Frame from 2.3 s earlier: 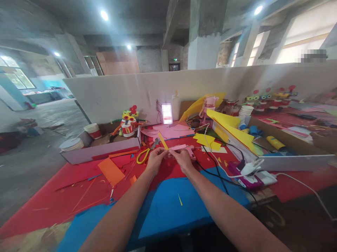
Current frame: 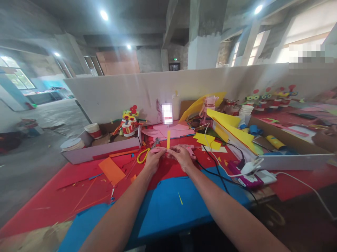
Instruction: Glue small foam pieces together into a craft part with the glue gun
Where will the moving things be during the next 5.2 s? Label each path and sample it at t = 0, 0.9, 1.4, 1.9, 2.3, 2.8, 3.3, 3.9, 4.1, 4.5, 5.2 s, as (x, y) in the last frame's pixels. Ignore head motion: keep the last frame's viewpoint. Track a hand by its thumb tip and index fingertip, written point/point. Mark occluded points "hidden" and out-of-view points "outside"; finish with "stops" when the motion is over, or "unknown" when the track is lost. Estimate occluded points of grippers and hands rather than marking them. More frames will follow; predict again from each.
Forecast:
joined yellow and pink foam strips: (168, 148) (175, 145) (167, 148) stops
left hand: (167, 149)/(167, 151) (155, 143)/(155, 145) (168, 149)/(166, 154) (168, 150)/(165, 154) (169, 151)/(166, 154) (168, 151)/(165, 153) stops
right hand: (167, 151)/(168, 150) (173, 145)/(175, 148) (168, 150)/(170, 151) (173, 145)/(174, 149) (167, 150)/(168, 153) (172, 146)/(173, 151) (178, 143)/(179, 146) (170, 148)/(170, 149) (169, 147)/(171, 152) (179, 141)/(179, 146) (170, 149)/(171, 148)

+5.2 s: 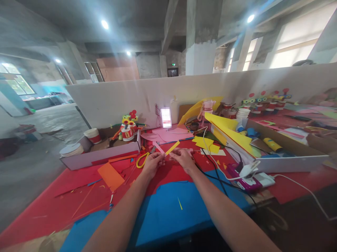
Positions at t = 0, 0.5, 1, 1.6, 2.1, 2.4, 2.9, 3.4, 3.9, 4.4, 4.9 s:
left hand: (166, 154)/(164, 157) (169, 156)/(166, 158) (168, 156)/(165, 157) (168, 158)/(167, 155) (168, 156)/(167, 158) (168, 155)/(166, 157) (168, 156)/(168, 155) (167, 155)/(165, 157) (159, 150)/(158, 151) (166, 152)/(165, 152) (168, 155)/(167, 156)

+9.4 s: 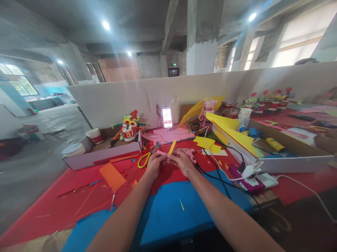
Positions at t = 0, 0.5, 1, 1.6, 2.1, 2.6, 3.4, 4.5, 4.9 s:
joined yellow and pink foam strips: (168, 153) (168, 153) (168, 155) (168, 153) (168, 153) (162, 152) (162, 150) (164, 151) (167, 152)
pink glue gun: (190, 153) (190, 153) (190, 153) (190, 153) (190, 153) (188, 154) (193, 141) (192, 151) (192, 154)
left hand: (168, 154)/(167, 156) (168, 154)/(167, 157) (168, 153)/(167, 157) (169, 154)/(168, 157) (169, 154)/(167, 157) (163, 152)/(161, 154) (162, 152)/(160, 153) (165, 153)/(162, 154) (167, 154)/(165, 157)
right hand: (168, 156)/(170, 154) (168, 158)/(169, 155) (166, 157)/(167, 156) (168, 155)/(169, 155) (171, 150)/(173, 154) (189, 146)/(191, 151) (191, 146)/(194, 151) unknown

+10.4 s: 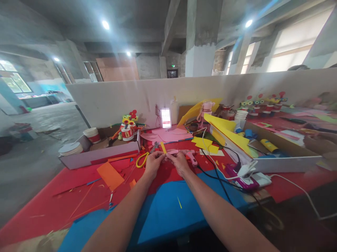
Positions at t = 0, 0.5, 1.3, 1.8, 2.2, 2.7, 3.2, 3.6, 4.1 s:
joined yellow and pink foam strips: (166, 153) (172, 150) stops
left hand: (168, 154)/(166, 156) (164, 155)/(163, 155) (164, 155)/(162, 152) (162, 157)/(162, 155) (165, 156)/(163, 154) (152, 150)/(154, 149) (146, 160)/(145, 154) (146, 158)/(145, 154) unknown
right hand: (166, 154)/(167, 153) (171, 150)/(172, 151) stops

